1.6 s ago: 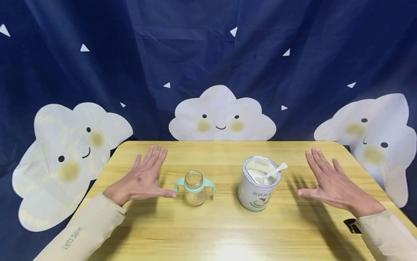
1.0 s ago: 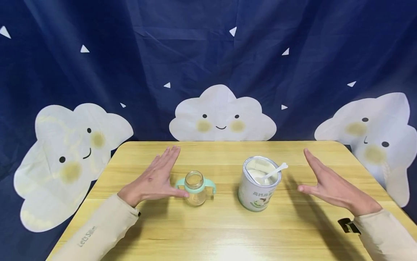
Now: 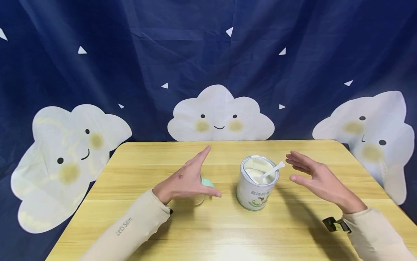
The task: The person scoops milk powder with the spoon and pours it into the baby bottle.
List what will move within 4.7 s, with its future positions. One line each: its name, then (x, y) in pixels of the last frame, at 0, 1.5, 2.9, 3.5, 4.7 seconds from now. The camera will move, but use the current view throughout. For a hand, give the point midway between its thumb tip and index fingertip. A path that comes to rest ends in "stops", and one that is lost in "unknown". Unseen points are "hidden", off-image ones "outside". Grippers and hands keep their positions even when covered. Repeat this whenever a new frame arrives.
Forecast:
left hand: (215, 167) (253, 177) stops
right hand: (289, 164) (278, 166) (273, 166) (271, 169) (270, 173)

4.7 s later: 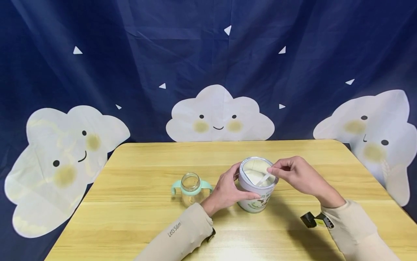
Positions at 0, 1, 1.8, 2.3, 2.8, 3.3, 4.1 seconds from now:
white plastic measuring spoon: (266, 178) (267, 171) (266, 171) (266, 170) (267, 166) (268, 163) (260, 157)
right hand: (270, 175) (278, 165) (279, 163) (280, 162) (282, 157) (285, 154) (276, 148)

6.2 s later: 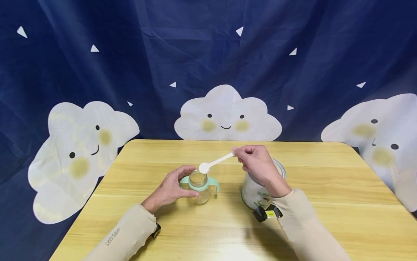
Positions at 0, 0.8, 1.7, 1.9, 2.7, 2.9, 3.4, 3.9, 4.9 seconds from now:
white plastic measuring spoon: (218, 161) (207, 163) (198, 167) (199, 167) (195, 170) (194, 172) (194, 174) stops
clear baby bottle with mint green handles: (199, 187) (194, 189) (187, 188) stops
left hand: (196, 182) (191, 184) (184, 185) stops
right hand: (233, 155) (222, 157) (212, 161) (212, 162) (203, 165) (202, 167) (201, 171) (202, 173) (208, 176)

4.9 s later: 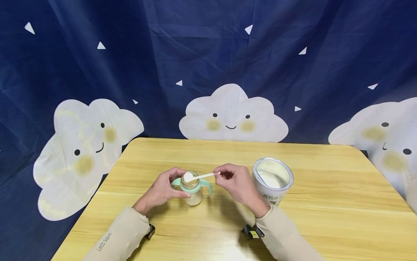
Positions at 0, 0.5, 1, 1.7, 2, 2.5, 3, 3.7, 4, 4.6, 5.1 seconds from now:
white plastic measuring spoon: (201, 176) (201, 174) (203, 173) (210, 167) (223, 163) (252, 158) (273, 158) (285, 165) (287, 167) (283, 170) (281, 170)
left hand: (188, 186) (188, 186) (188, 186) (190, 178) (199, 175) (213, 174) (229, 172) (252, 179) (256, 181) (262, 179) (264, 177)
right hand: (214, 177) (215, 175) (216, 172) (226, 167) (241, 163) (271, 160) (293, 161) (308, 166) (310, 167) (304, 170) (299, 169)

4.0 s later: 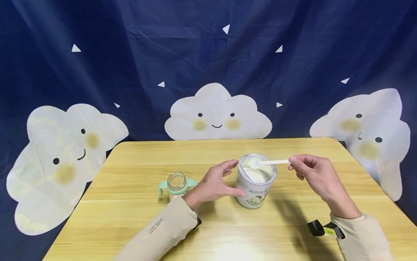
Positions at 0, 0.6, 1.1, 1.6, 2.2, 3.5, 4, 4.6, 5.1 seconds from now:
white plastic measuring spoon: (269, 162) (266, 165) (264, 165) (261, 166) (259, 170) (258, 172) (259, 170) stops
left hand: (241, 177) (246, 175) (248, 173) stops
right hand: (290, 161) (285, 164) (281, 163) (271, 165) (259, 167) (263, 168) (269, 166) (276, 162) (275, 163)

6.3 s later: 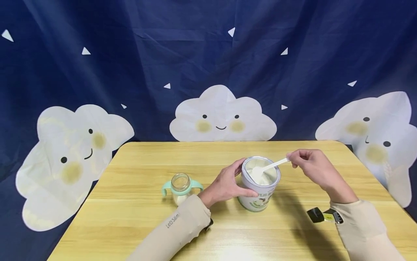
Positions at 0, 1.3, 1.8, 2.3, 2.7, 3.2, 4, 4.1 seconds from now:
white plastic measuring spoon: (271, 165) (261, 159) (245, 159) (235, 161) (228, 164) (219, 164) (202, 167) (201, 168)
left hand: (253, 176) (209, 167) (193, 170) (185, 171) (180, 173) (178, 177) (181, 183) (181, 184)
right hand: (290, 160) (281, 155) (265, 155) (254, 156) (247, 158) (236, 159) (218, 162) (216, 163)

